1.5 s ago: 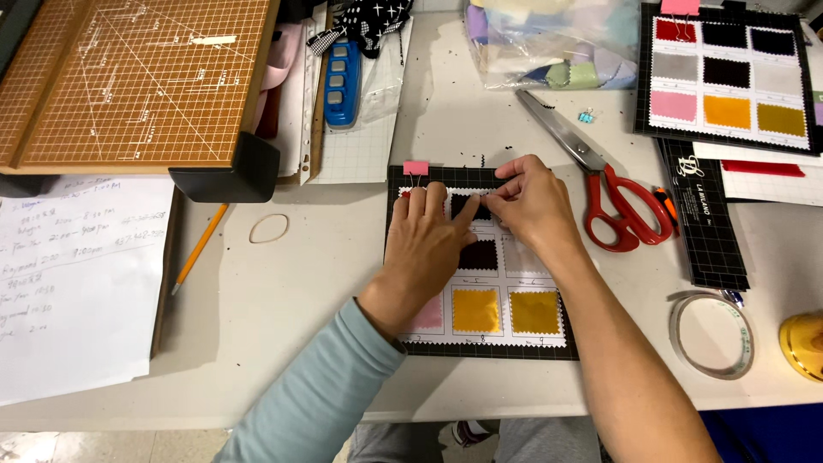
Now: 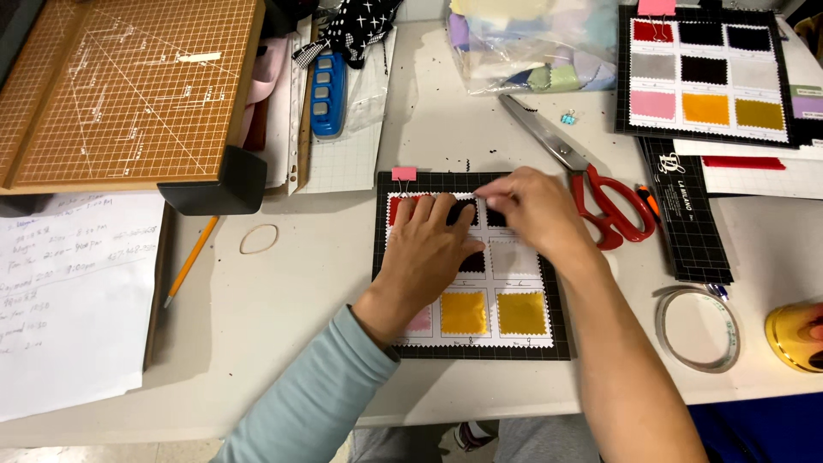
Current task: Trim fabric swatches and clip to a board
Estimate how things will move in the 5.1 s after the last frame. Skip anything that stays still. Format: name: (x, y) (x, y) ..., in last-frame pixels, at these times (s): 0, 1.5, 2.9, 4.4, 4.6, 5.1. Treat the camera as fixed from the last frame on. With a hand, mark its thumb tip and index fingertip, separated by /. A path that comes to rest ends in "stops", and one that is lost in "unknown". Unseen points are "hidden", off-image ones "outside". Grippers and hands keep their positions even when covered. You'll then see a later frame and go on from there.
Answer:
red fabric swatch: (403, 210) (403, 210) (403, 210) (399, 214) (393, 218) (390, 221)
left hand: (477, 243)/(468, 216) (457, 227)/(446, 231) (406, 195)/(413, 184) (407, 245)/(403, 185) (407, 246)/(399, 187) (404, 255)/(396, 191)
right hand: (493, 200)/(480, 197) (508, 224)/(479, 223) (425, 214)/(420, 172) (424, 203)/(415, 198) (413, 209)/(410, 192) (411, 204)/(398, 202)

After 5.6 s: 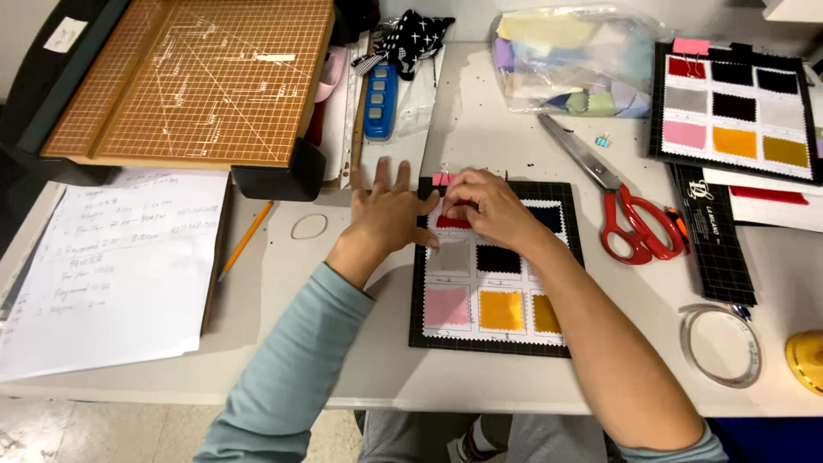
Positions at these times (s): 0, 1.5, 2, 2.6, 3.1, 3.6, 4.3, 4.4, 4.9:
red fabric swatch: (454, 217) (462, 217) (497, 208) (514, 165) (534, 160) (496, 197) (474, 188) (468, 193) (469, 182)
left hand: (437, 245)/(440, 200) (438, 242)/(442, 199) (438, 240)/(439, 197) (428, 208)/(436, 203) (427, 217)/(441, 216) (487, 205)/(460, 171) (490, 185)/(463, 161) (479, 189)/(470, 170) (459, 167)/(461, 164)
right hand: (457, 207)/(450, 212) (475, 211)/(464, 216) (500, 190)/(494, 189) (532, 156)/(527, 153) (538, 162)/(552, 140) (502, 189)/(504, 160) (470, 191)/(474, 172) (465, 200)/(470, 178) (485, 175)/(494, 156)

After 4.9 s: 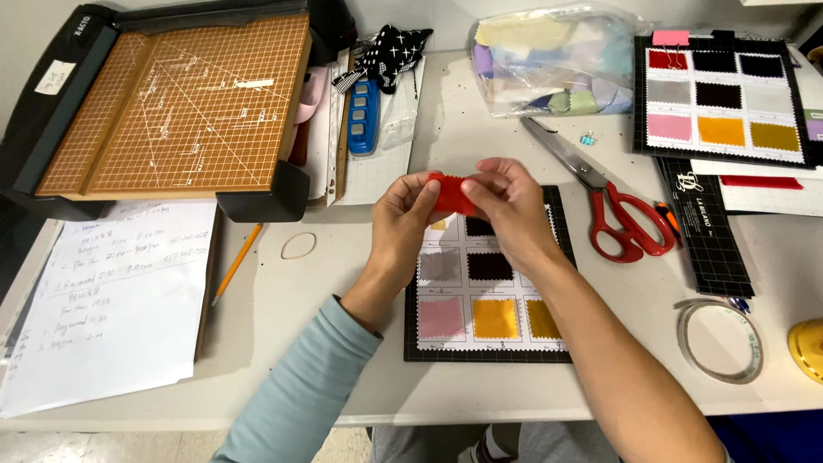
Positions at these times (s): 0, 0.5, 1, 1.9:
left hand: (438, 179)/(441, 176) (461, 205)/(460, 202) (451, 194)/(445, 168) (462, 190)/(454, 163)
right hand: (465, 185)/(474, 166) (467, 178)/(481, 160) (457, 190)/(457, 171) (462, 186)/(459, 165)

